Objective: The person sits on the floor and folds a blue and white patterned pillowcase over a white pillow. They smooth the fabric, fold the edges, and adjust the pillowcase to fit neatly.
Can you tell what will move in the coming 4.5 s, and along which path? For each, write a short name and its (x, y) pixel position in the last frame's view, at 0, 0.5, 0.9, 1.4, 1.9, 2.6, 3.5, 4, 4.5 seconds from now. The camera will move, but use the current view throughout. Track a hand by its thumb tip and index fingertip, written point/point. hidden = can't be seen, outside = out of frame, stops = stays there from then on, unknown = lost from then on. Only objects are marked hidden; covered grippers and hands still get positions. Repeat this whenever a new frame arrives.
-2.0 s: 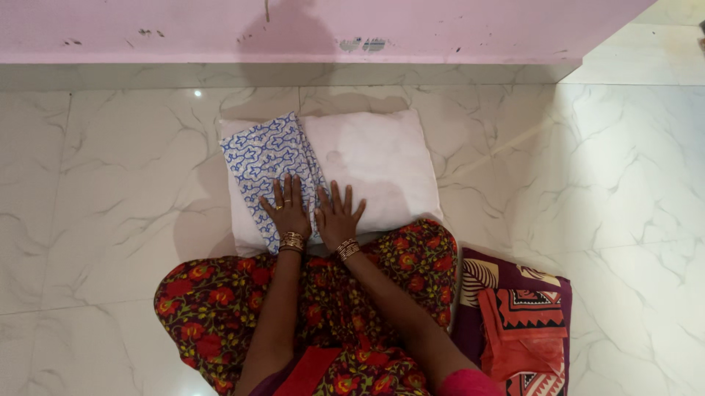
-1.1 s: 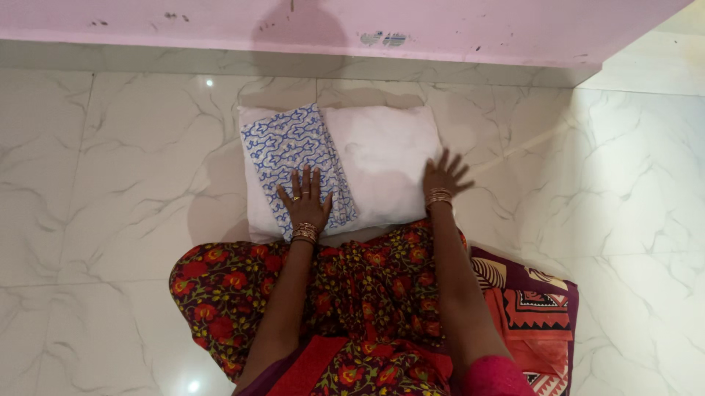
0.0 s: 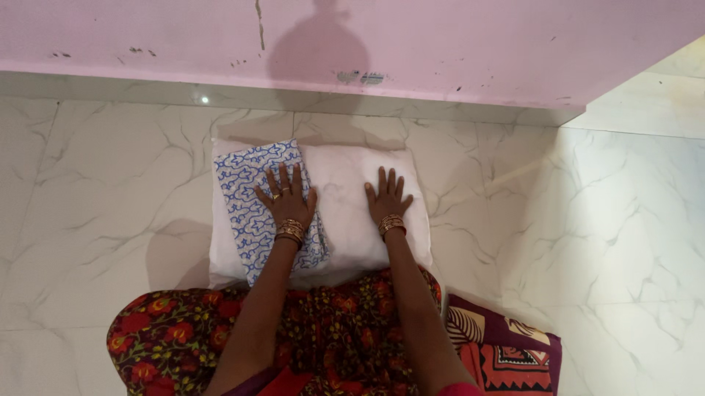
left hand: (313, 189)/(295, 165) (314, 191)/(298, 166) (314, 195)/(299, 170) (311, 197)/(299, 171) (313, 194)/(299, 169) (310, 200)/(297, 175) (241, 208)/(229, 192) (252, 204)/(247, 178) (246, 215)/(242, 196)
right hand: (366, 185)/(382, 168) (374, 166)/(390, 154) (385, 167)/(401, 160) (315, 192)/(325, 171) (373, 155)/(384, 147) (368, 217)/(385, 200) (345, 227)/(360, 212) (311, 233)/(324, 212) (309, 246)/(319, 225)

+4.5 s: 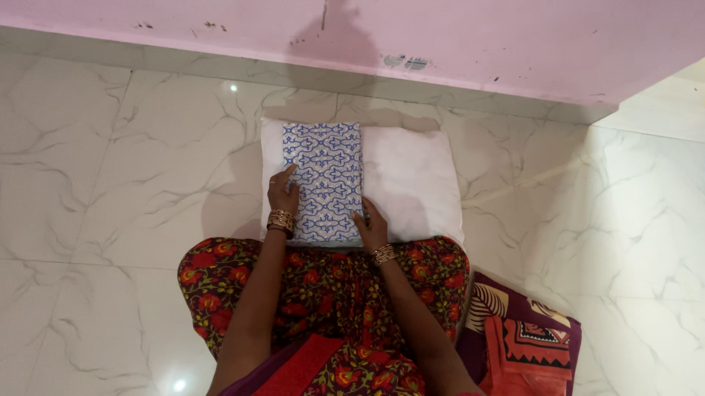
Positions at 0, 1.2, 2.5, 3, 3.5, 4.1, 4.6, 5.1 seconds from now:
left hand: (295, 183)/(293, 165) (349, 191)/(340, 166) (350, 191)/(343, 167) (349, 193)/(342, 168) (350, 193)/(343, 168) (348, 203)/(340, 178) (347, 205)/(339, 180) (347, 209)/(340, 184)
right hand: (352, 213)/(361, 196) (402, 200)/(421, 185) (398, 143)/(414, 132) (421, 147)/(434, 142) (411, 177)/(431, 164) (366, 197)/(378, 177) (377, 202)/(395, 185) (402, 192)/(423, 182)

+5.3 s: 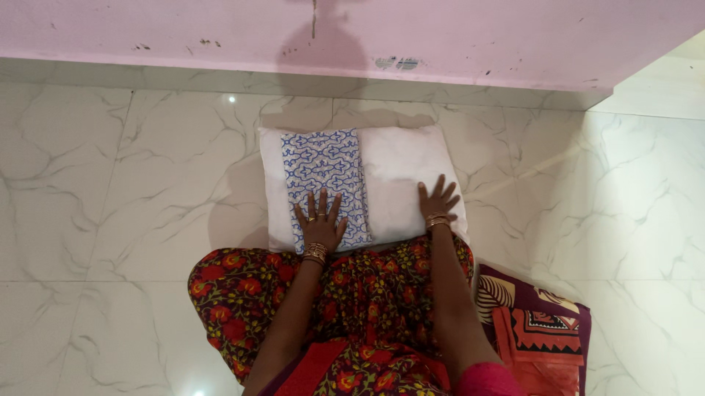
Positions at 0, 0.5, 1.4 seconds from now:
left hand: (346, 219)/(338, 194) (343, 210)/(334, 186) (363, 182)/(356, 160)
right hand: (421, 183)/(444, 175) (379, 182)/(391, 164) (412, 148)/(423, 141)

